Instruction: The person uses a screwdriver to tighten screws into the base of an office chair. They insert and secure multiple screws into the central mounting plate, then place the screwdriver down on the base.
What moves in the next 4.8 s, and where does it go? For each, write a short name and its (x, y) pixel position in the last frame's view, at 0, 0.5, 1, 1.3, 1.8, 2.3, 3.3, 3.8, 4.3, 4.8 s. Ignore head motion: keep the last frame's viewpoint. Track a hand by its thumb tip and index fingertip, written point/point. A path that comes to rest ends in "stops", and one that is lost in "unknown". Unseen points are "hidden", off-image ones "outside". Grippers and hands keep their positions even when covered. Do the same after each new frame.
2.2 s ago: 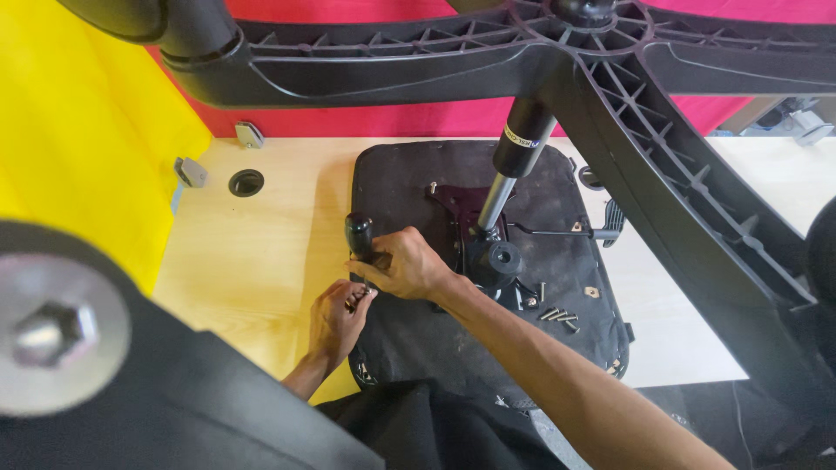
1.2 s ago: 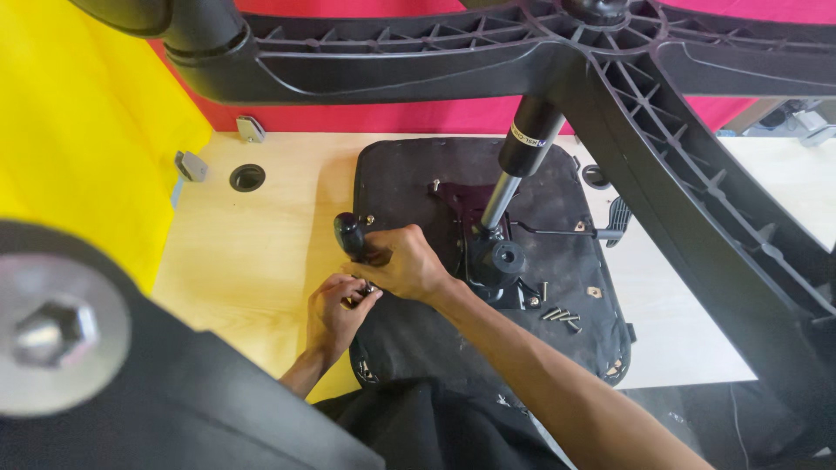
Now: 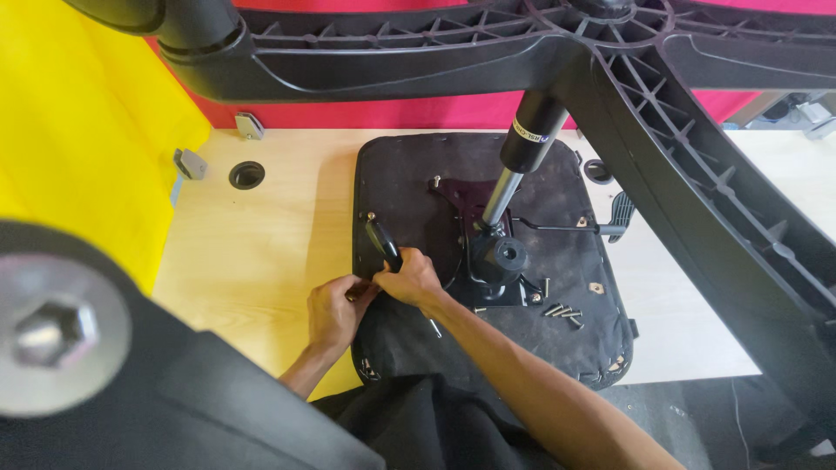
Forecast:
black-handled screwdriver: (391, 256) (401, 231) (382, 187) (389, 178) (384, 176) (375, 179) (354, 172) (352, 177) (360, 175) (391, 160)
left hand: (376, 284)/(366, 283) (379, 277)/(371, 275) (368, 235)/(370, 210) (381, 228)/(367, 204) (376, 217)/(370, 218) (372, 221)/(369, 224) (373, 219)/(364, 217) (370, 220)/(367, 219) (377, 221)/(368, 224) (375, 218)/(369, 215)
right hand: (379, 275)/(388, 272) (390, 235)/(396, 252) (363, 195)/(388, 201) (370, 185)/(384, 186) (366, 184)/(386, 183) (362, 187)/(377, 179) (354, 190)/(361, 177) (343, 192)/(367, 176) (355, 194)/(367, 176) (371, 167)/(391, 161)

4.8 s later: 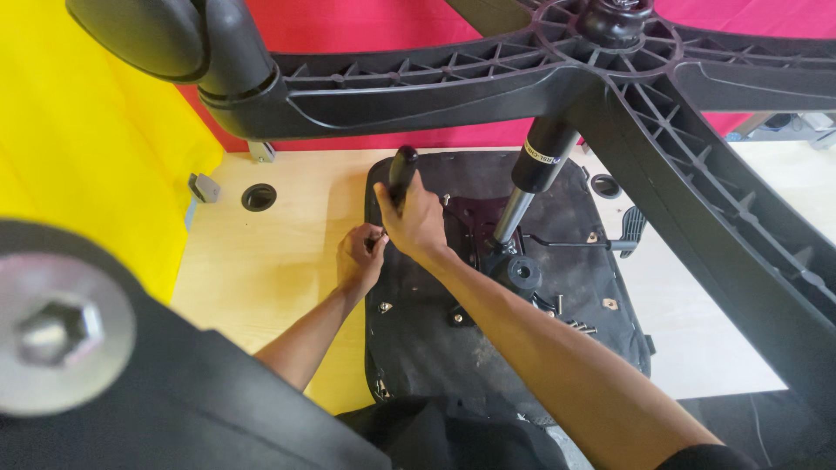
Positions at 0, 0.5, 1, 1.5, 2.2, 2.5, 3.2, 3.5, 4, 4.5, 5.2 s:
black-handled screwdriver: (400, 183) (395, 233) (398, 233) (399, 234) (400, 228) (404, 185) (380, 199) (370, 203) (384, 198) (382, 201) (414, 219)
left hand: (383, 238)/(377, 236) (382, 235)/(377, 236) (387, 235)/(376, 235) (386, 236)/(376, 235) (383, 239)/(379, 235) (378, 240)/(382, 234) (382, 241)/(372, 247) (383, 241)/(371, 246) (378, 243)/(375, 240) (384, 239)/(379, 237) (414, 252)/(404, 235)
right hand: (380, 191)/(400, 184) (388, 244)/(384, 237) (390, 248)/(384, 239) (389, 249)/(384, 242) (393, 241)/(388, 239) (391, 190)/(399, 197) (367, 205)/(384, 192) (366, 212)/(372, 196) (377, 215)/(383, 202) (368, 218)/(396, 206) (407, 222)/(419, 231)

